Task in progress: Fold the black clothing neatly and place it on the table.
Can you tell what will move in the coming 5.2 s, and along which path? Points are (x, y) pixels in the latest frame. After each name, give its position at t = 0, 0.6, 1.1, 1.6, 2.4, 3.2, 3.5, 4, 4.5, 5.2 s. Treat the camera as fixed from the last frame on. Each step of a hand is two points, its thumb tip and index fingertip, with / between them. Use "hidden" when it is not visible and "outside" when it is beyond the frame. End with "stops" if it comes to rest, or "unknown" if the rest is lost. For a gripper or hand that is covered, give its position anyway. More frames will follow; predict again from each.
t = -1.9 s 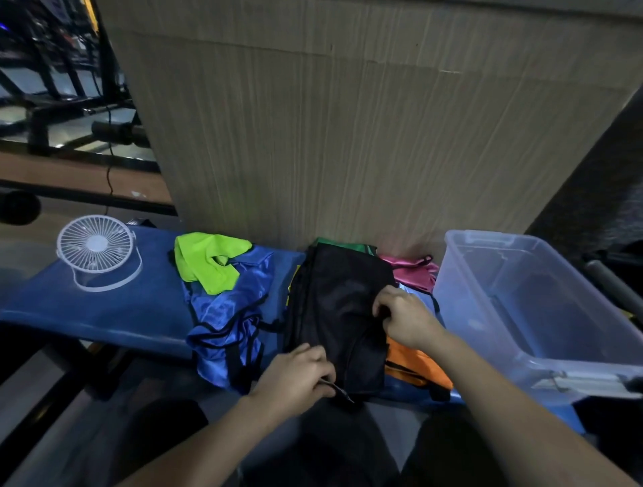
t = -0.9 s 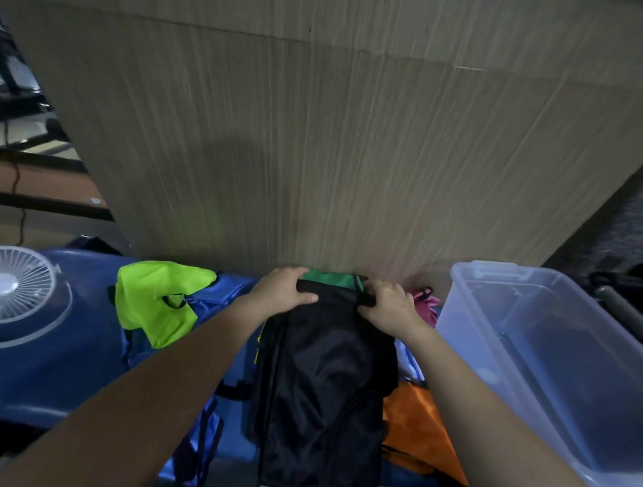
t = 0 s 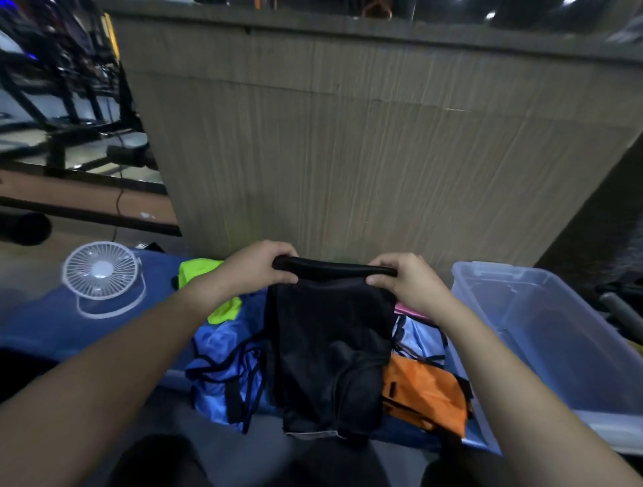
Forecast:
black sports vest: (332, 346) (317, 377) (325, 305) (325, 307) (316, 345) (323, 351) (323, 353) (314, 332) (315, 350) (333, 303)
left hand: (296, 281)/(294, 269) (272, 292)/(271, 275) (298, 238)/(297, 231) (305, 246)/(306, 240) (283, 380)/(283, 374) (312, 319)/(316, 295) (331, 324)/(337, 297) (321, 305)/(321, 294) (300, 315)/(302, 293) (310, 286)/(312, 277)
right hand: (370, 281)/(368, 279) (374, 287)/(376, 286) (371, 243)/(371, 245) (366, 252)/(361, 250) (365, 371)/(351, 359) (354, 333)/(365, 307) (357, 328)/(363, 317) (344, 345)/(343, 328) (343, 325)/(341, 303) (362, 298)/(361, 289)

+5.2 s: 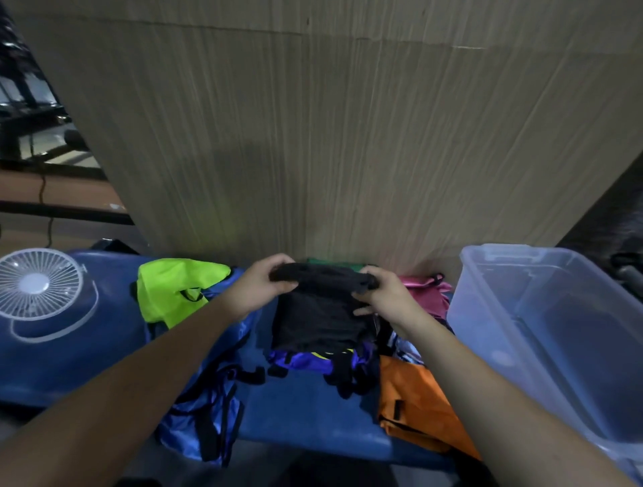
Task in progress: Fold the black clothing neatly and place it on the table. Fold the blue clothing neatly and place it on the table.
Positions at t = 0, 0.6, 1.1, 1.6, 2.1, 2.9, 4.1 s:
black sports vest: (321, 307) (319, 337) (318, 346) (317, 344) (327, 332) (339, 268) (346, 274)
shiny blue sports vest: (209, 377) (209, 377) (209, 377) (209, 377) (209, 377) (209, 377) (130, 406)
left hand: (293, 288)/(295, 278) (282, 337)/(302, 325) (302, 358)/(298, 334) (296, 346)/(302, 318) (302, 335)/(310, 313) (322, 267)/(323, 255) (159, 421)/(158, 377)
right hand: (356, 299)/(355, 289) (374, 335)/(349, 321) (343, 378)/(344, 329) (346, 371)/(349, 331) (365, 360)/(359, 324) (367, 279)/(366, 261) (197, 403)/(189, 355)

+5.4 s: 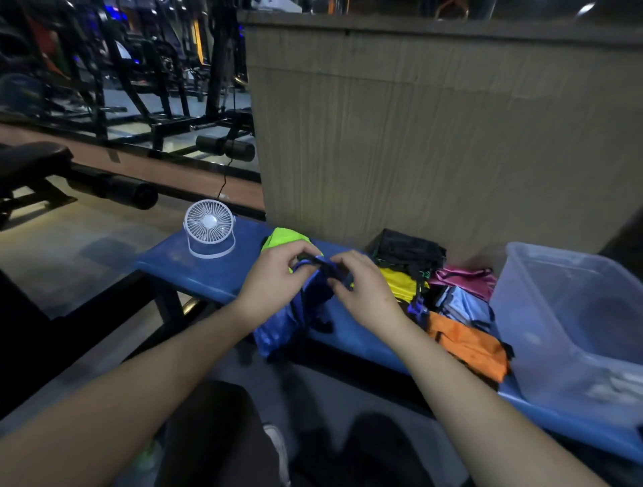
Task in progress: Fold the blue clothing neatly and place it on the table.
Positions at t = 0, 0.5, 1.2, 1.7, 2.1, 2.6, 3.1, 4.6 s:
shiny blue sports vest: (298, 309) (305, 420) (369, 417) (344, 413) (371, 411) (372, 459) (340, 424) (370, 475)
neon green sports vest: (283, 239) (290, 369) outside stops
left hand: (312, 266)/(320, 262) (354, 248)/(366, 243) (330, 235)/(337, 233) (310, 281)/(332, 273) (312, 292)/(322, 284) (395, 379)/(394, 313) (361, 302)/(359, 298) (380, 336)/(376, 331)
right hand: (329, 283)/(328, 265) (312, 419)/(332, 370) (389, 421)/(385, 402) (396, 386)/(403, 385) (417, 353)/(413, 350) (390, 340)/(391, 331) (375, 400)/(383, 392) (392, 325)/(397, 337)

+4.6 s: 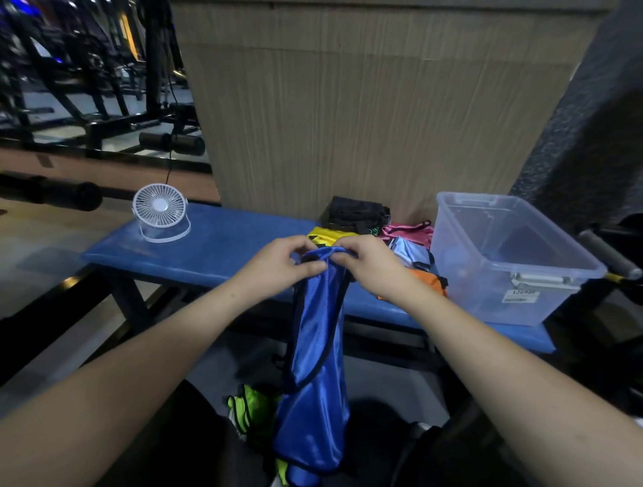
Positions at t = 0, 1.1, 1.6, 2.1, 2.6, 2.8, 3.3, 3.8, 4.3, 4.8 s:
shiny blue sports vest: (316, 362) (338, 343) (311, 345) (305, 308) (295, 319) (288, 334) (318, 337) (363, 343) (359, 344) (349, 336)
left hand: (323, 265)/(319, 261) (344, 238)/(332, 241) (344, 211)/(342, 220) (328, 171)/(331, 178) (304, 168)/(307, 175) (294, 181)/(298, 188) (297, 214)/(298, 220) (280, 235)/(290, 240) (253, 226)/(266, 241) (281, 242)/(305, 211)
right hand: (332, 255)/(338, 266) (345, 234)/(344, 233) (332, 284)/(342, 264) (322, 343)/(334, 315) (354, 361)/(349, 351) (363, 342)/(358, 336) (377, 267)/(370, 267) (393, 247)/(404, 234) (430, 214)/(448, 211) (403, 224)/(423, 230)

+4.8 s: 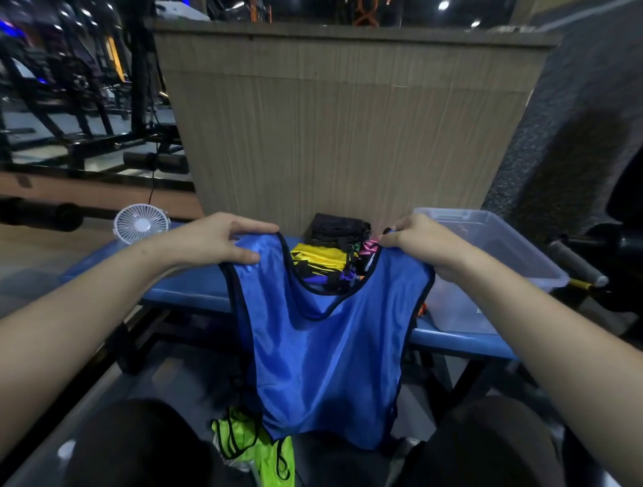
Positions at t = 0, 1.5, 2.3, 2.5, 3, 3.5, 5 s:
shiny blue sports vest: (327, 351) (300, 363) (299, 334) (291, 338) (310, 344) (286, 328) (273, 325)
left hand: (259, 261)/(282, 230) (314, 275)/(308, 266) (292, 236)/(296, 240) (283, 240)/(288, 243) (268, 230)/(268, 230) (272, 218)/(278, 217) (267, 224)/(270, 214)
right hand: (376, 240)/(395, 246) (312, 266)/(323, 275) (330, 319)/(323, 309) (332, 326)/(340, 329) (346, 296)/(353, 279) (346, 299)/(348, 291) (291, 297)/(285, 245)

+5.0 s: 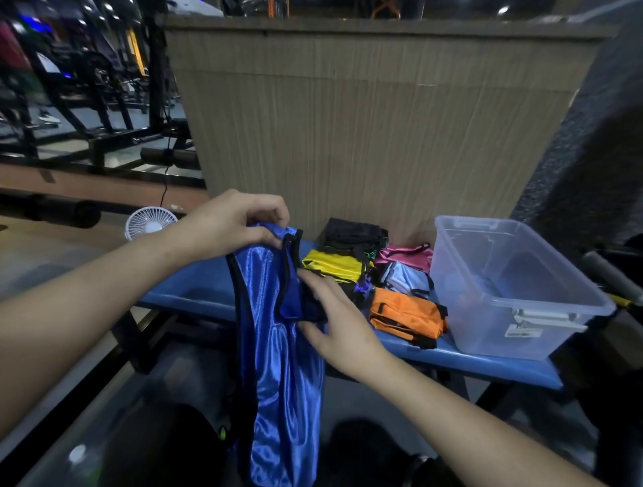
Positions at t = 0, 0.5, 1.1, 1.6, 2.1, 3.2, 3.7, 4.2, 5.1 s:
shiny blue sports vest: (281, 356) (287, 364) (278, 361) (282, 362) (293, 350) (291, 361) (296, 352) (295, 370) (295, 356)
left hand: (277, 244)/(280, 235) (285, 253)/(295, 264) (281, 261)/(290, 266) (271, 253)/(280, 258) (266, 237)/(275, 239) (262, 254)/(273, 260) (264, 253)/(274, 258) (262, 255)/(272, 260) (258, 262)/(265, 267)
right hand: (302, 322)/(296, 266) (300, 326)/(291, 269) (303, 357)/(304, 348) (300, 383)/(305, 362) (335, 345)/(338, 344) (319, 347)/(325, 313) (324, 344)/(337, 335) (324, 354)/(326, 335) (331, 347)/(356, 349)

